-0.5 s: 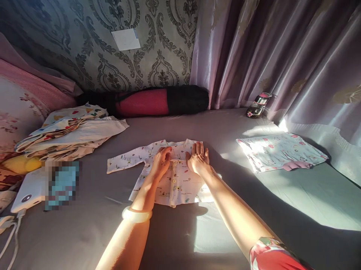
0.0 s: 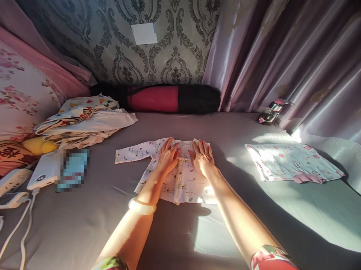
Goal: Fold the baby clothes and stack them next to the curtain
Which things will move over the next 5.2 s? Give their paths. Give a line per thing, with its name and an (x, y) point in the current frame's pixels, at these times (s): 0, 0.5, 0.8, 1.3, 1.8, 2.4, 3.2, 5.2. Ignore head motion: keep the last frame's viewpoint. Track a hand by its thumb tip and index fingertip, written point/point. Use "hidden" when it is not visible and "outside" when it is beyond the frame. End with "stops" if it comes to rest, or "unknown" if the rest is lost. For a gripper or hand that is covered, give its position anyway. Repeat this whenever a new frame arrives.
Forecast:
left hand: (178, 151)/(180, 145) (177, 153)/(178, 146) (171, 149)/(174, 145) (143, 144)/(145, 142) (132, 149)/(130, 147) (125, 153)/(117, 152) (123, 141)/(117, 143) (164, 153)/(169, 141)
right hand: (191, 151)/(194, 143) (191, 151)/(195, 144) (185, 148)/(190, 140) (183, 147)/(190, 141) (171, 151)/(175, 143) (171, 151)/(173, 143) (157, 149)/(158, 145) (192, 150)/(190, 151)

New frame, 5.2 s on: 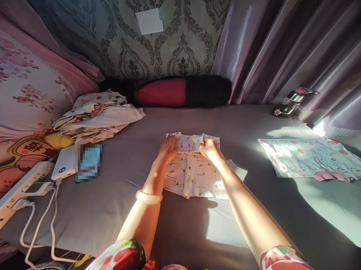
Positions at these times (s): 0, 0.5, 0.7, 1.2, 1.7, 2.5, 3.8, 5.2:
left hand: (173, 148)/(177, 136) (179, 143)/(179, 136) (186, 145)/(187, 137) (188, 148)/(186, 140) (186, 144)/(182, 137) (182, 142)/(178, 136) (187, 171)/(189, 158) (156, 186)/(166, 166)
right hand: (201, 145)/(199, 146) (205, 147)/(204, 146) (198, 146)/(195, 138) (193, 151)/(189, 141) (197, 146)/(196, 138) (203, 143)/(206, 135) (193, 170)/(190, 156) (228, 188)/(219, 180)

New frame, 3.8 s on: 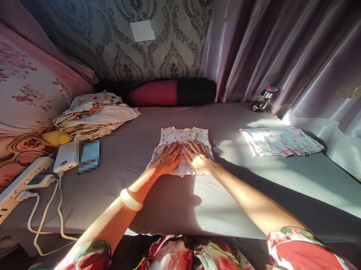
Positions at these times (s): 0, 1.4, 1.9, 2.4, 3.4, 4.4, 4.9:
white patterned baby shirt: (183, 151) (183, 151) (184, 140) (185, 134) (184, 136) stops
left hand: (181, 157)/(182, 147) (155, 165)/(163, 152) (161, 142)/(162, 142) (164, 131)/(165, 132) (174, 130)/(173, 125) (173, 134)/(168, 129) (171, 134)/(164, 130)
right hand: (186, 155)/(183, 145) (215, 165)/(208, 161) (208, 138)/(210, 144) (208, 130)/(205, 133) (196, 130)/(193, 126) (192, 135)/(193, 129) (198, 134)/(202, 129)

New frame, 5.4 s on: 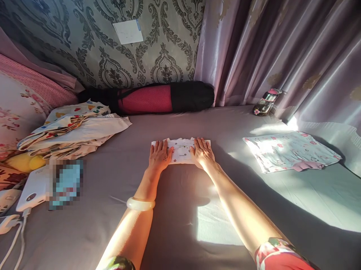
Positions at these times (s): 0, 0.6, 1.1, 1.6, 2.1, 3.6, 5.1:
left hand: (171, 149)/(166, 141) (173, 147)/(168, 140) (179, 150)/(176, 144) (176, 149)/(175, 144) (163, 145)/(166, 140) (147, 146)/(152, 140) (176, 150)/(178, 145)
right hand: (192, 147)/(195, 140) (191, 147)/(192, 139) (187, 150)/(187, 142) (181, 151)/(179, 143) (180, 151)/(179, 143) (160, 152)/(163, 142) (181, 151)/(179, 143)

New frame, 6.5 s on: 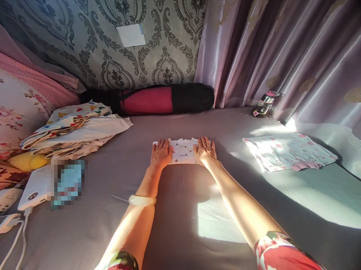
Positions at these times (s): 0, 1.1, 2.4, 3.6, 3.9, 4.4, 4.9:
white patterned baby shirt: (183, 151) (183, 152) (186, 162) stops
left hand: (170, 147)/(169, 140) (164, 146)/(164, 143) (154, 174)/(168, 170) (184, 159)/(184, 149) (179, 157)/(176, 148) (178, 156)/(175, 147) (172, 155)/(168, 149)
right hand: (196, 146)/(199, 139) (201, 145)/(202, 144) (223, 170)/(211, 170) (191, 159)/(187, 148) (195, 157)/(195, 147) (197, 156)/(198, 146) (202, 154)/(205, 146)

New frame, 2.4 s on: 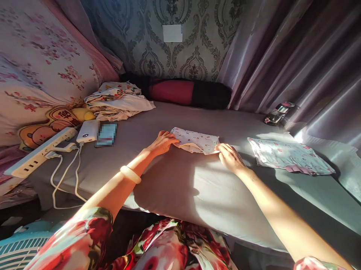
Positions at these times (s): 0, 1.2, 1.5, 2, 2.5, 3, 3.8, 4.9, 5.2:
left hand: (168, 144)/(179, 144) (193, 139)/(194, 133) (189, 137)/(187, 132) (188, 136)/(187, 130) (183, 135)/(181, 131) (191, 144)/(191, 136) (174, 128)/(179, 125) (170, 128)/(173, 125) (168, 128)/(172, 124)
right hand: (223, 154)/(214, 152) (199, 141)/(197, 133) (202, 140)/(204, 133) (204, 140)/(206, 133) (208, 140)/(213, 136) (196, 137)/(196, 130) (185, 136)/(187, 131) (175, 136)/(178, 130) (171, 136)/(174, 128)

